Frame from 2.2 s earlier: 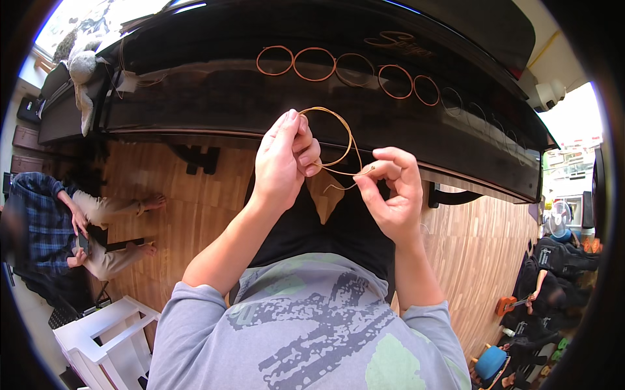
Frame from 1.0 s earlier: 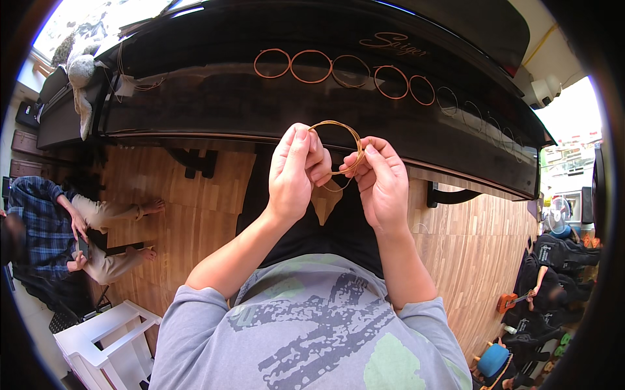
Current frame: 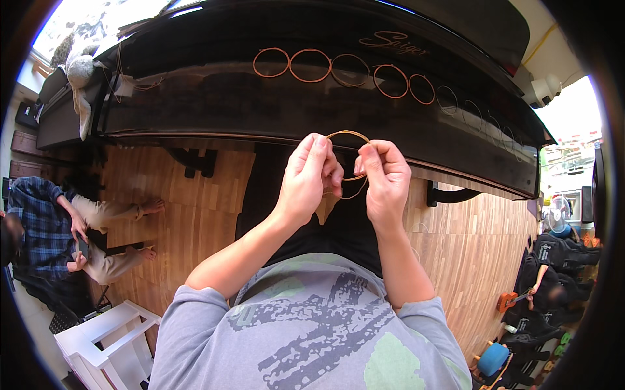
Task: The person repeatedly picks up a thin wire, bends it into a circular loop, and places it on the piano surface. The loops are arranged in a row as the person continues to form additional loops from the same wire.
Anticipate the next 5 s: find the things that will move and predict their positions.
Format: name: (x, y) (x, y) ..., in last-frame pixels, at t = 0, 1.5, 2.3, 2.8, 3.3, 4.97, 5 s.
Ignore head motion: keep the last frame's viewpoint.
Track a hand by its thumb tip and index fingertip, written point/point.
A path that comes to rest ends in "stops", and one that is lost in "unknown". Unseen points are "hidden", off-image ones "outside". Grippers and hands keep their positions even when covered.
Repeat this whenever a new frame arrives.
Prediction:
coiled gold wire loop: (347, 156) (354, 159) (354, 158) (368, 134) (377, 137) (328, 149) (328, 149)
left hand: (323, 136)/(330, 154) (329, 153)/(342, 156) (353, 182)/(355, 177) (332, 158)/(317, 133) (328, 181)/(330, 183) (308, 124)/(314, 129) (309, 126)/(315, 131)
right hand: (366, 147)/(360, 150) (377, 139)/(370, 156) (375, 140)/(369, 152) (399, 135)/(392, 145) (407, 135)/(396, 147) (347, 156)/(357, 139) (345, 155)/(354, 138)

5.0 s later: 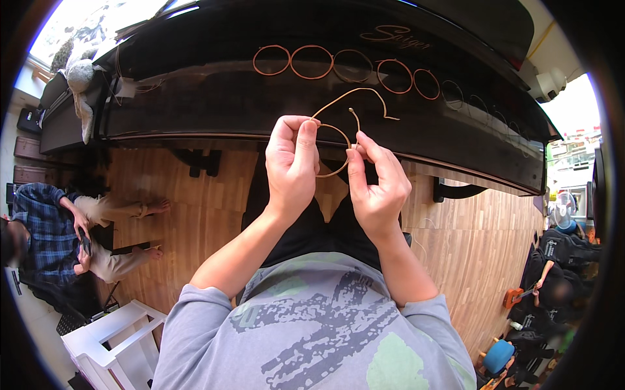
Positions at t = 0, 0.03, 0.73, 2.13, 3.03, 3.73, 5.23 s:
coiled gold wire loop: (330, 148) (330, 149) (344, 157) (350, 157) (363, 123) (359, 130) (351, 121)
left hand: (309, 123)/(316, 128) (310, 125)/(317, 130) (326, 143)/(332, 152) (341, 144)/(343, 136) (344, 107)/(352, 96) (356, 120)/(351, 112) (339, 99)/(338, 95)
right hand: (350, 154)/(360, 137) (348, 154)/(357, 136) (371, 143)/(356, 143) (368, 144)/(370, 137) (380, 105)/(379, 101) (381, 111)/(373, 104) (366, 127)/(362, 122)

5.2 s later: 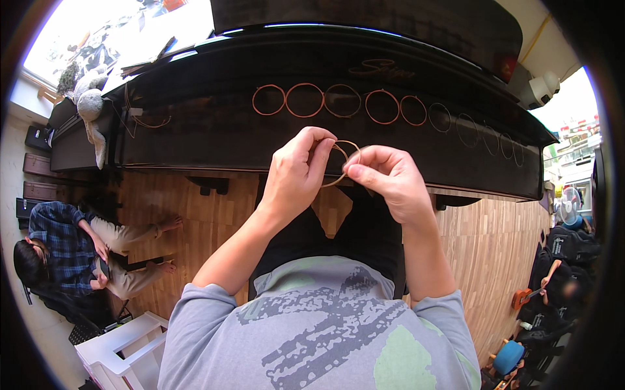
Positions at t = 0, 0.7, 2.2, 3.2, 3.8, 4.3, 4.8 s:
coiled gold wire loop: (339, 163) (336, 164) (342, 163) (342, 171) (340, 168) (336, 182) (333, 178)
left hand: (328, 142)/(328, 138) (323, 128)/(331, 134) (313, 135)/(325, 138) (320, 142)/(331, 150) (319, 159)/(311, 139) (318, 167)/(322, 166) (311, 158)/(315, 151)
right hand: (351, 170)/(348, 163) (358, 160)/(351, 149) (346, 166)/(357, 163) (375, 170)/(368, 168) (355, 153)/(343, 154) (348, 157)/(336, 163) (342, 153)/(328, 155)

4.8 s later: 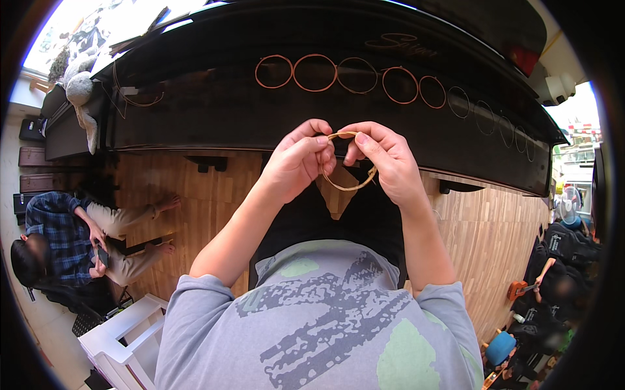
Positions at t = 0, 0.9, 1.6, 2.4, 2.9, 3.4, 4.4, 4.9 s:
coiled gold wire loop: (348, 162) (260, 118) (240, 73) (229, 94) (233, 109) (289, 128) (294, 135) (316, 146)
left hand: (323, 137)/(328, 130) (282, 132)/(262, 86) (216, 59)/(216, 59) (248, 100)/(220, 69) (252, 115)/(223, 80) (270, 121)/(274, 96) (285, 112)/(286, 107) (308, 136)/(307, 130)
right hand: (359, 134)/(342, 135) (302, 112)/(300, 96) (339, 129)/(330, 121) (289, 106)/(287, 94) (276, 94)/(282, 60) (300, 108)/(300, 100) (312, 129)/(308, 103) (319, 136)/(329, 138)

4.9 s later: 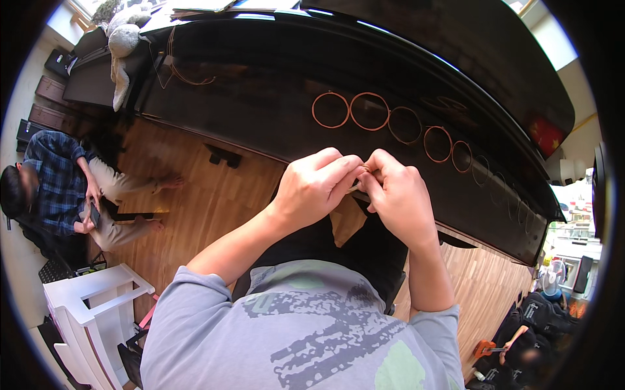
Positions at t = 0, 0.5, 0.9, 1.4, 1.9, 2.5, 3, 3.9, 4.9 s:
coiled gold wire loop: (358, 179) (337, 182) (342, 191) (348, 214) (351, 200) (365, 182) (360, 192) (298, 132) (284, 92)
left hand: (355, 169)/(355, 163) (339, 157)/(343, 149) (345, 169)/(347, 163) (352, 195)/(357, 187) (352, 180)/(357, 169) (343, 167)/(351, 150) (340, 158)/(349, 160) (292, 124)/(285, 102) (299, 116)/(292, 101)
right hand: (362, 171)/(369, 175) (371, 177)/(352, 165) (380, 165)/(365, 160) (391, 203)/(383, 205) (363, 200)/(358, 201) (378, 175)/(370, 168) (368, 201)/(365, 197) (321, 132)/(328, 137) (339, 133)/(344, 123)

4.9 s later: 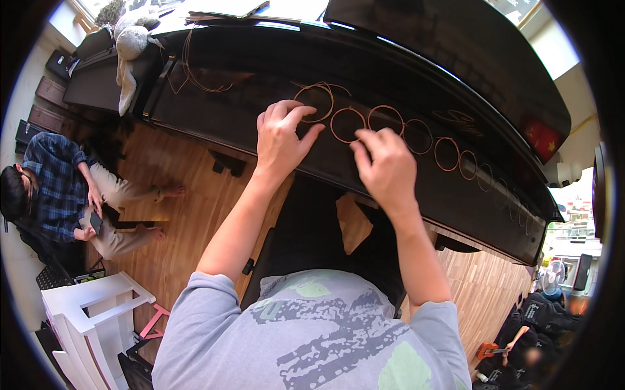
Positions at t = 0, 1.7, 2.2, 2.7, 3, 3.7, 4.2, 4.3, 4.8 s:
long thin wire: hidden (208, 73) (247, 118) (245, 129) (226, 144) (272, 112) (285, 135) (299, 156) (368, 231)
left hand: (318, 126)/(312, 112) (210, 80)/(213, 76) (270, 162)/(271, 158) (228, 161)/(264, 167) (216, 109)/(241, 117) (241, 127)/(247, 131) (254, 26)/(240, 12) (257, 24)/(241, 10) (279, 168)/(264, 130)
right hand: (358, 144)/(363, 134) (349, 159)/(361, 168) (332, 149)/(339, 151) (278, 197)/(277, 205) (280, 252)/(290, 250) (272, 106)/(266, 117) (293, 146)/(291, 159) (308, 169)/(303, 185) (384, 264)/(377, 265)

